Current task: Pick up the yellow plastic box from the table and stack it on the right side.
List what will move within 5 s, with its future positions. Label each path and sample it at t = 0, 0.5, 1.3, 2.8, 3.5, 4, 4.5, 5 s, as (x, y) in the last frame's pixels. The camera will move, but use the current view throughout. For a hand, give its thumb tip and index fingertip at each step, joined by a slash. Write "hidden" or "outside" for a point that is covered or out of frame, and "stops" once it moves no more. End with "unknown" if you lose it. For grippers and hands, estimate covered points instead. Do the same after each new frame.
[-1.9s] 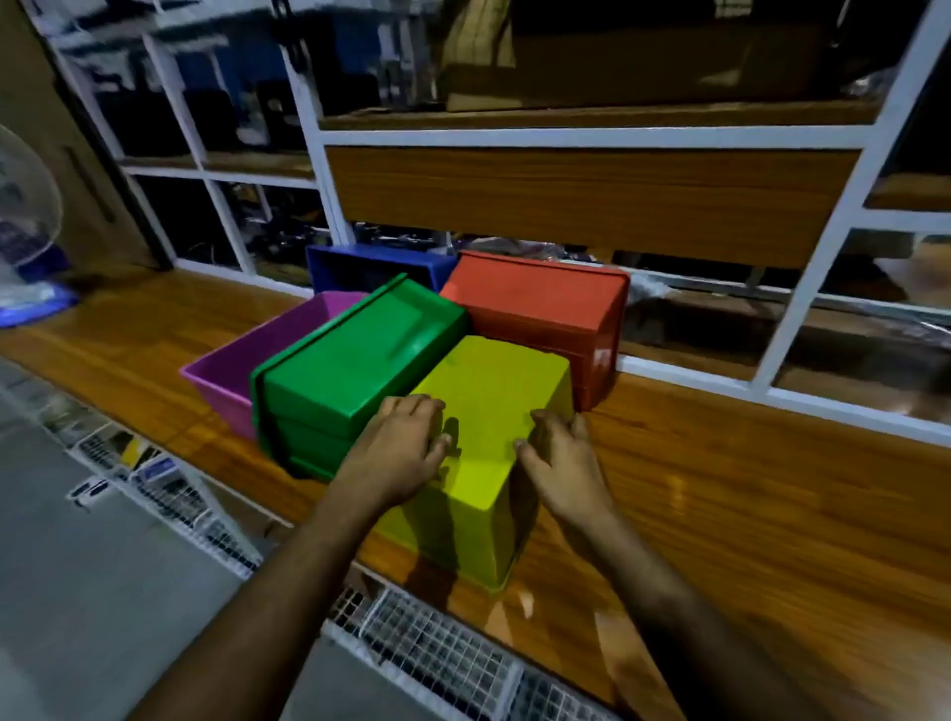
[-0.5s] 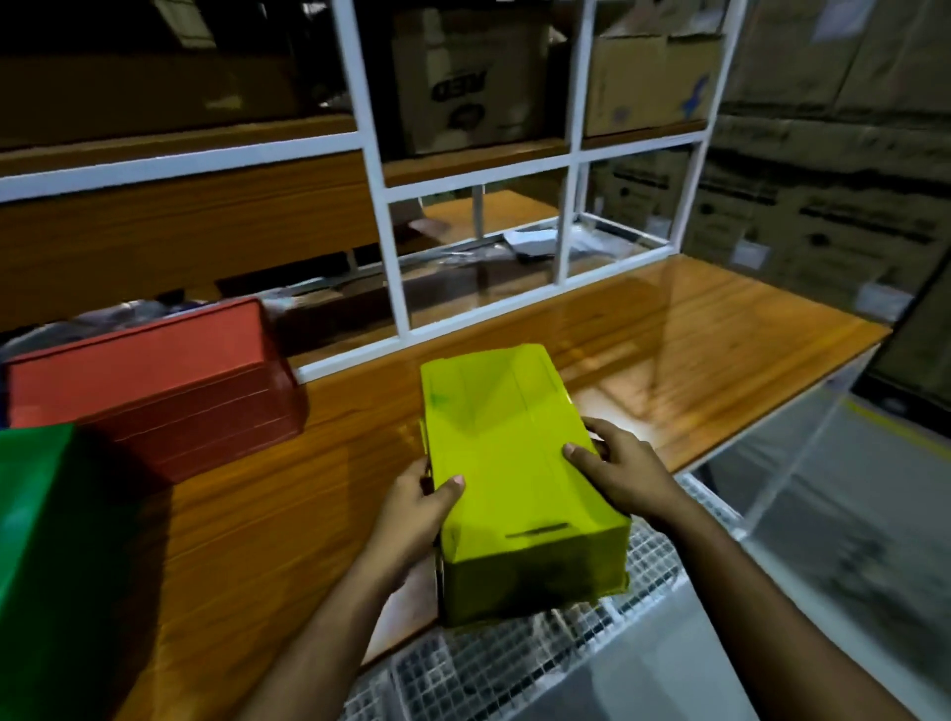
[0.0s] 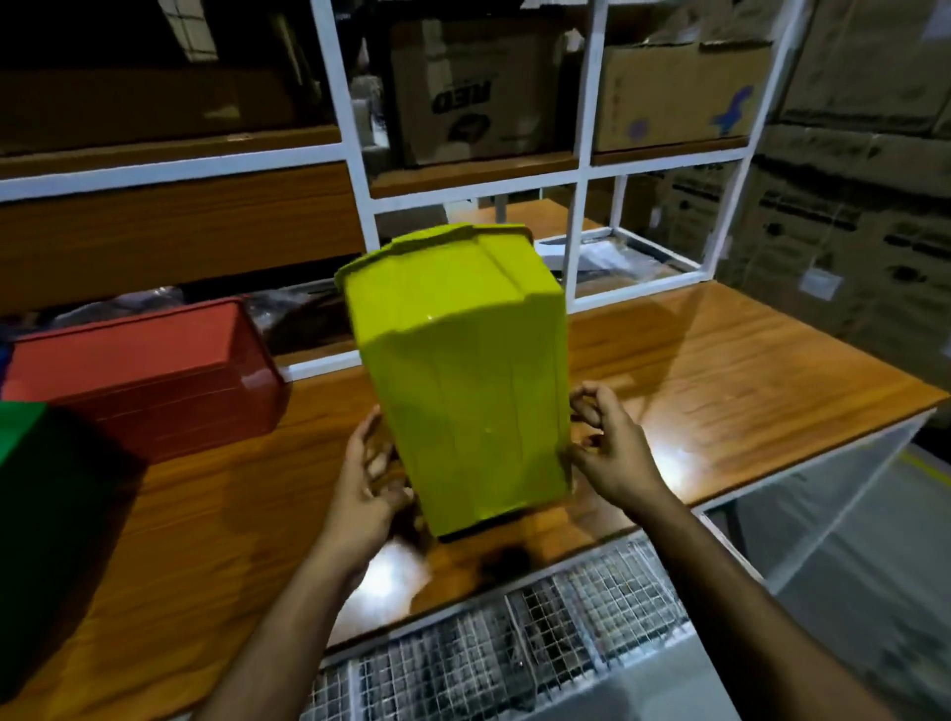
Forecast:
yellow plastic box: (464, 378) (431, 436) (428, 447) outside (946, 316) (920, 314) (930, 316) (926, 320)
left hand: (412, 485)/(388, 410) (354, 444)/(357, 445) (351, 456)/(359, 435) outside (845, 322)/(844, 302) (828, 332)/(816, 318) (834, 331)/(812, 323) (828, 336)/(806, 328)
right hand: (567, 453)/(567, 404) (526, 379)/(503, 400) (500, 405)/(486, 403) outside outside (928, 300)/(905, 302) stops

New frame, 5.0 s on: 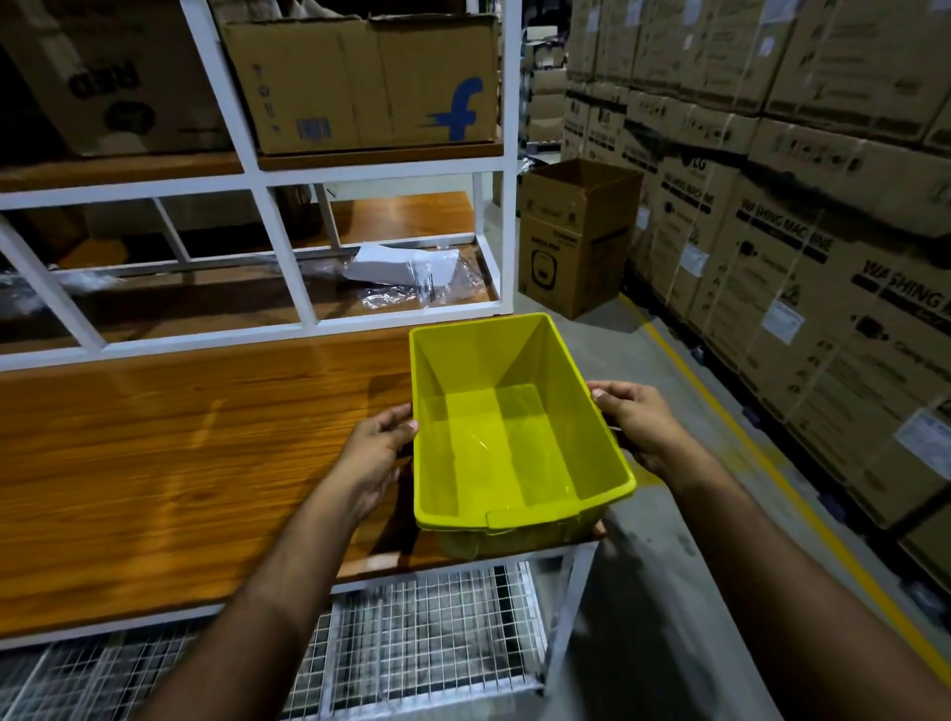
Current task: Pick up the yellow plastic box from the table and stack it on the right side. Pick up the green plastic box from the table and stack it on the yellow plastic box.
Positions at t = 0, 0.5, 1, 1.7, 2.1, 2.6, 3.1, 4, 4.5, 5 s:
yellow plastic box: (508, 433) (512, 431) (513, 429) (511, 427) (514, 428) (514, 425) (544, 417) stops
left hand: (418, 427)/(420, 410) (425, 424)/(427, 407) (429, 426)/(431, 410) (429, 420)/(438, 404) (429, 423)/(436, 407) (399, 410)/(404, 405) (136, 511)/(132, 481) outside outside outside
right hand: (592, 394)/(576, 392) (599, 393)/(582, 386) (610, 388)/(590, 390) (600, 392)/(584, 387) (601, 394)/(586, 390) (601, 373)/(592, 364) (284, 432)/(290, 390) outside outside outside

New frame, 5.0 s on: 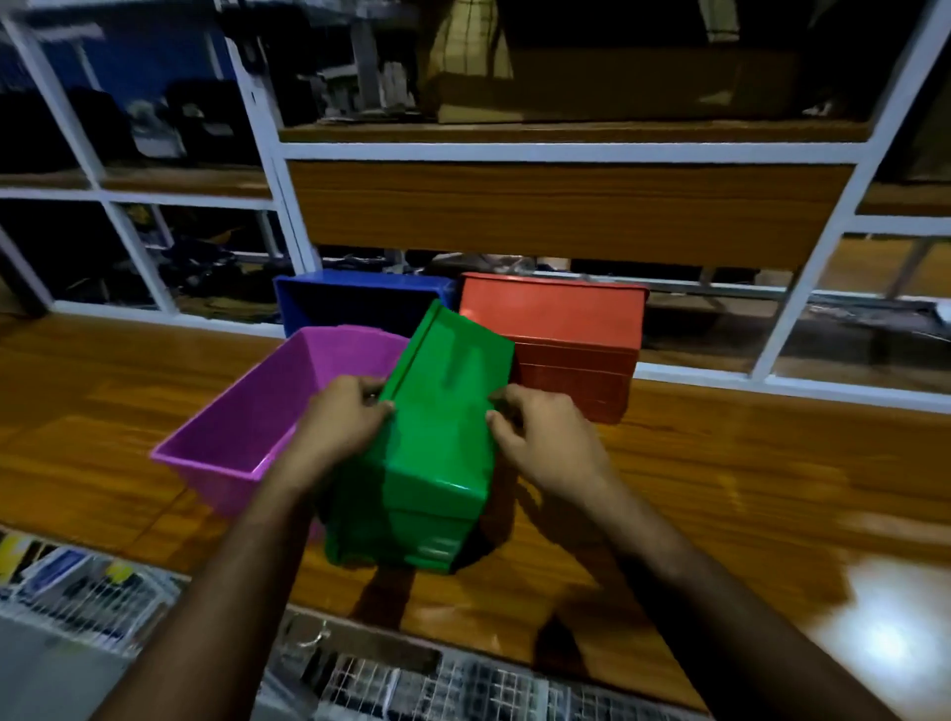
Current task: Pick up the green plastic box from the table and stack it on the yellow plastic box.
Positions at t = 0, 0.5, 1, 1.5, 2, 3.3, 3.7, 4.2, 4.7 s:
green plastic box: (426, 439) (520, 473) (526, 480) (594, 514) outside hidden outside outside outside
left hand: (390, 408)/(404, 395) (558, 485)/(565, 459) (445, 453)/(459, 449) (495, 464)/(516, 445) outside unknown
right hand: (487, 411)/(492, 393) (598, 467)/(595, 465) (612, 468)/(609, 460) (713, 527)/(704, 495) outside unknown

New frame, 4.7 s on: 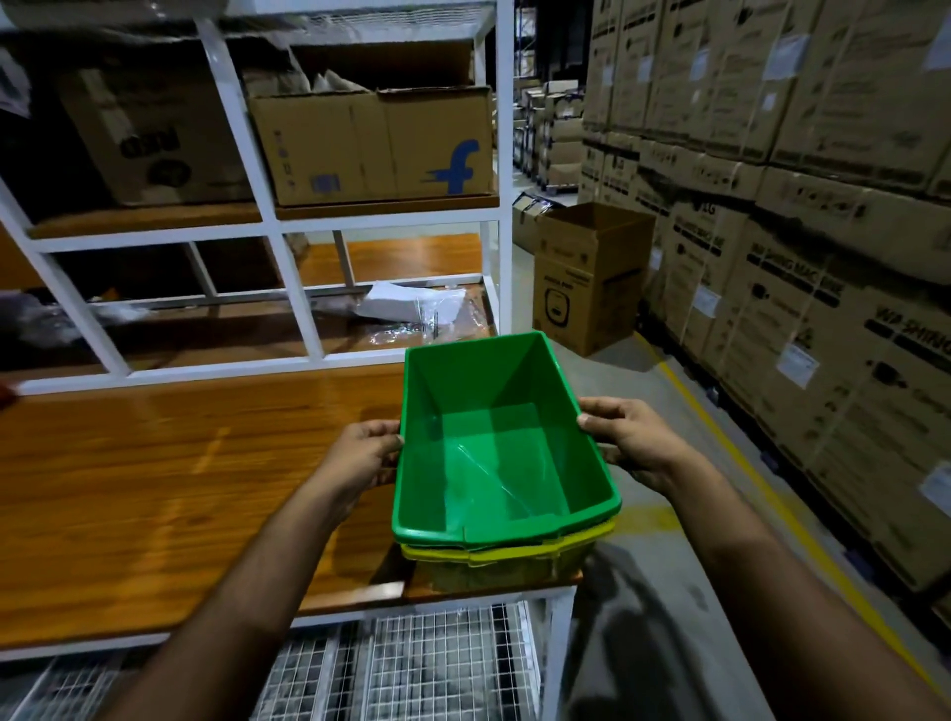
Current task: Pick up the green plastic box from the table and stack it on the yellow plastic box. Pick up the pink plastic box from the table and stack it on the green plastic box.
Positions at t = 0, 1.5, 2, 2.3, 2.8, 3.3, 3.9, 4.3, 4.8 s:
green plastic box: (496, 443) (375, 440) stops
left hand: (402, 444)/(419, 434) outside outside outside outside outside outside outside outside
right hand: (581, 424)/(566, 407) outside outside outside outside outside outside outside outside

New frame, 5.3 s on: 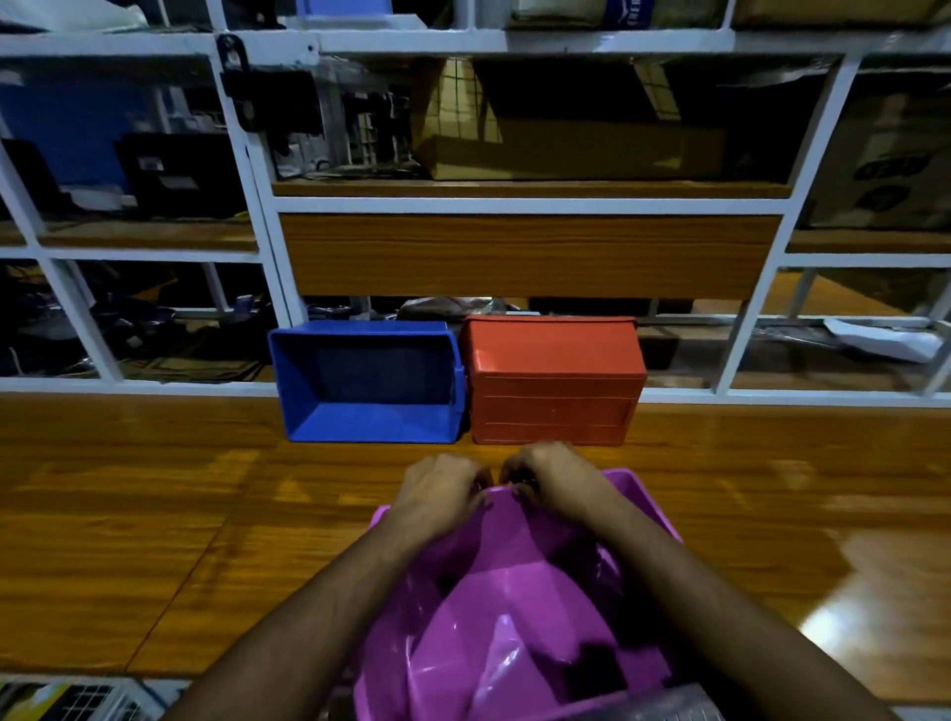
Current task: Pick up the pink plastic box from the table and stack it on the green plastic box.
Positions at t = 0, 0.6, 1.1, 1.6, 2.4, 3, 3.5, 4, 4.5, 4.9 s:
pink plastic box: (513, 610) (498, 528) (501, 519) (550, 553) outside hidden outside outside outside outside
left hand: (495, 491)/(490, 478) (416, 486)/(418, 470) (414, 491)/(425, 484) (458, 504)/(474, 487) outside outside outside outside outside outside
right hand: (522, 487)/(504, 478) (571, 489)/(564, 472) (589, 497)/(570, 485) (654, 569)/(642, 538) unknown

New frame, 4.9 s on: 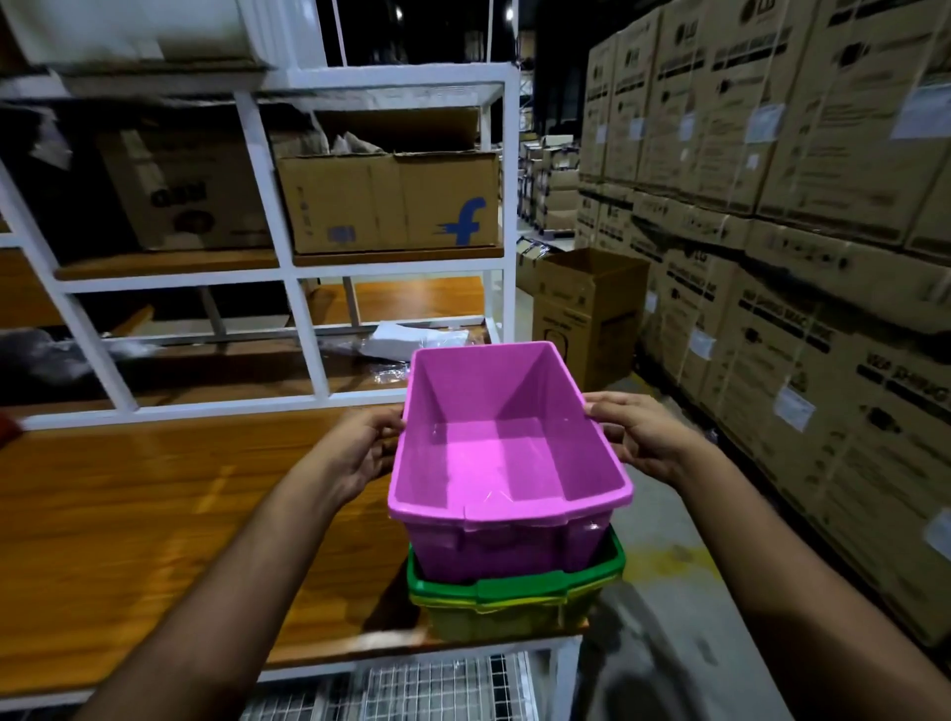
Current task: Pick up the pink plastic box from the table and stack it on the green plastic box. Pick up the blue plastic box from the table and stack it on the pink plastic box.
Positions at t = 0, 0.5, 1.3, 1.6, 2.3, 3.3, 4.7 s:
pink plastic box: (501, 453) (505, 485) (500, 477) (500, 477) hidden hidden hidden
left hand: (403, 431)/(422, 419) (411, 486)/(426, 474) (281, 605)/(276, 563) outside outside outside outside
right hand: (584, 412)/(572, 405) (586, 461)/(576, 462) (464, 538)/(473, 508) (193, 667)/(231, 605) outside outside outside

